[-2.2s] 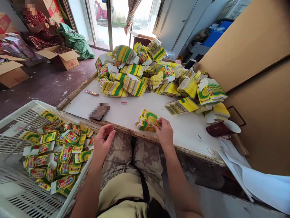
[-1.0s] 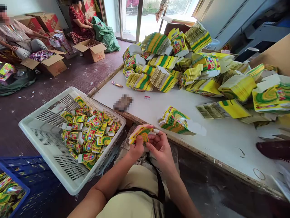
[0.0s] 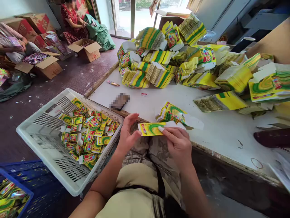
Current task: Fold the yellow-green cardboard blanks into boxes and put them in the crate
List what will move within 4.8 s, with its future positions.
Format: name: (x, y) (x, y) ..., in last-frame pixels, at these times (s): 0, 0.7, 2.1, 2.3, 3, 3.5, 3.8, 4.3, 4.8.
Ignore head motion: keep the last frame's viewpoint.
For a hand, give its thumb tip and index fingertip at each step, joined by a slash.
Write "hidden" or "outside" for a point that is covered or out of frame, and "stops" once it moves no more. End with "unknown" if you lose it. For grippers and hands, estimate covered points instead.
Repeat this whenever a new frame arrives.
yellow-green cardboard box: (155, 128) (156, 139) (115, 121) hidden hidden hidden hidden hidden hidden
yellow-green cardboard box: hidden hidden (176, 111) (174, 112) (134, 131) (142, 131) (146, 129) (154, 135) (157, 141)
left hand: (145, 133)/(140, 116) (155, 148)/(159, 131) (114, 115)/(109, 110) (114, 114)/(105, 107) (133, 129)/(136, 126) (144, 128)/(139, 126) (142, 126)/(144, 123) (153, 144)/(152, 126) (151, 146)/(159, 133)
right hand: (162, 135)/(156, 131) (157, 133)/(152, 124) (167, 124)/(175, 114) (179, 119)/(183, 113) (135, 147)/(139, 135) (151, 135)/(146, 133) (155, 134)/(153, 133) (160, 139)/(172, 124) (159, 135)/(149, 125)

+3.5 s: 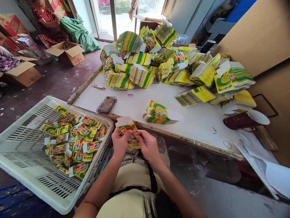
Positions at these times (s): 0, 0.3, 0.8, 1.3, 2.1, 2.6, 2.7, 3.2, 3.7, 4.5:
yellow-green cardboard box: (129, 132) (133, 130) (141, 134) (145, 140) (131, 132) (128, 132) (108, 125) hidden hidden hidden
yellow-green cardboard box: hidden hidden hidden hidden hidden hidden (160, 109) (156, 112) (125, 131) (140, 133)
left hand: (131, 129)/(127, 127) (129, 128)/(131, 124) (142, 143)/(140, 126) (140, 146)/(146, 132) (118, 125)/(117, 118) (116, 123)/(116, 121) (108, 120)/(102, 115) (137, 133)/(130, 120) (123, 134)/(126, 126) (137, 149)/(139, 128)
right hand: (138, 135)/(134, 133) (142, 134)/(140, 133) (147, 137)/(155, 122) (145, 134)/(137, 126) (137, 141)/(133, 130) (136, 140)/(144, 120) (150, 126)/(158, 113) (156, 122)/(162, 114) (130, 142)/(131, 136) (150, 134)/(141, 134)

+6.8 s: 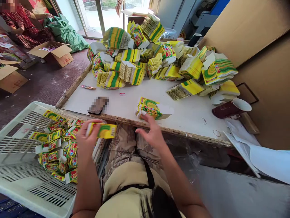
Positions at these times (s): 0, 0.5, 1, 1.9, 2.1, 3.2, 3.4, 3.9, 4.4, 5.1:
yellow-green cardboard box: (151, 105) (150, 105) (111, 137) (136, 135) (139, 136) (129, 131) (124, 133) (126, 132) (84, 128) hidden
yellow-green cardboard box: hidden hidden hidden hidden hidden hidden hidden hidden (151, 105) (118, 132)
left hand: (101, 125)/(100, 123) (120, 128)/(117, 121) (108, 130)/(114, 128) (142, 148)/(136, 127) (145, 148)/(138, 127) (121, 129)/(122, 123) (119, 127)/(121, 124) (120, 126)/(122, 124) (93, 126)/(81, 118) (116, 138)/(123, 123)
right hand: (137, 128)/(143, 113) (154, 112)/(160, 105) (120, 149)/(121, 138) (140, 137)/(148, 121) (141, 133)/(142, 122) unknown

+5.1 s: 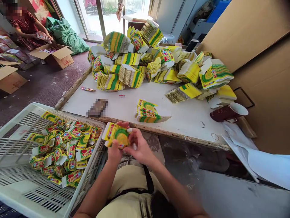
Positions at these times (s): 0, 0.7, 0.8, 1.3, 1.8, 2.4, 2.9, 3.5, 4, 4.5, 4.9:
yellow-green cardboard box: (117, 135) (127, 130) (133, 129) (133, 138) (130, 137) (132, 134) (82, 127) (77, 129) stops
yellow-green cardboard box: hidden hidden hidden hidden hidden hidden (149, 107) (118, 136) (126, 131) (126, 132) (129, 132)
left hand: (115, 141)/(122, 126) (111, 131)/(114, 122) (110, 136)/(109, 118) (138, 147)/(132, 127) (132, 141)/(126, 122) (135, 143)/(129, 128) (93, 130)/(75, 118) (116, 136)/(121, 127) (126, 131)/(123, 125) (129, 134)/(125, 128) (125, 132)/(127, 126)
right hand: (124, 146)/(129, 132) (140, 132)/(137, 132) (143, 132)/(137, 132) (136, 133)/(132, 124) (135, 138)/(129, 126) (136, 140)/(133, 135) (152, 114)/(156, 107) (124, 144)/(127, 131) (130, 138)/(126, 133) (130, 136)/(127, 131) (133, 134)/(131, 130)

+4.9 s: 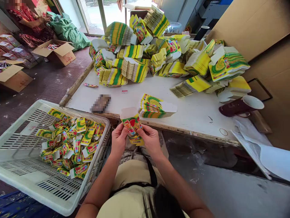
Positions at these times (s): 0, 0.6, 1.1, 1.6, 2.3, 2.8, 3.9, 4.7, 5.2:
yellow-green cardboard box: (133, 127) (134, 128) (133, 127) (136, 126) (147, 129) (148, 137) (139, 128) (123, 126) hidden
yellow-green cardboard box: hidden hidden hidden hidden hidden hidden hidden (160, 102) (154, 99)
left hand: (128, 127)/(130, 121) (129, 126)/(130, 120) (128, 126)/(129, 123) (124, 126)/(122, 118) (146, 136)/(141, 119) (145, 140)/(148, 128) (126, 120)/(127, 122) (111, 116)/(109, 118) (119, 120)/(114, 113)
right hand: (137, 129)/(134, 125) (139, 127)/(135, 124) (136, 130)/(136, 131) (147, 131)/(144, 129) (156, 127)/(152, 117) (152, 133)/(143, 122) (142, 134)/(141, 125) (142, 130)/(146, 114) (158, 107)/(160, 100)

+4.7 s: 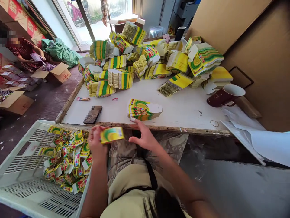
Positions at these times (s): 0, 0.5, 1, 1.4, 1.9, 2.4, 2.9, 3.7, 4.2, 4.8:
yellow-green cardboard box: (142, 107) (139, 104) (112, 130) (125, 129) (129, 132) (138, 137) (133, 135) (132, 131) hidden hidden
yellow-green cardboard box: hidden hidden hidden hidden hidden hidden hidden (141, 107) (139, 105) (115, 132)
left hand: (98, 127)/(97, 129) (108, 130)/(103, 123) (102, 130)/(112, 123) (118, 128)/(116, 123) (136, 139)/(129, 125) (140, 143)/(138, 128) (135, 142)/(130, 127) (131, 138)/(129, 127) (109, 135)/(103, 126) (107, 127)/(118, 125)
right hand: (129, 136)/(132, 120) (145, 111)/(145, 104) (119, 149)/(121, 132) (135, 129)/(137, 132) (136, 133)/(137, 122) (136, 131)/(133, 126) (134, 139)/(128, 134) (134, 137)/(136, 123) (145, 110)/(144, 105) (122, 148)/(123, 134)

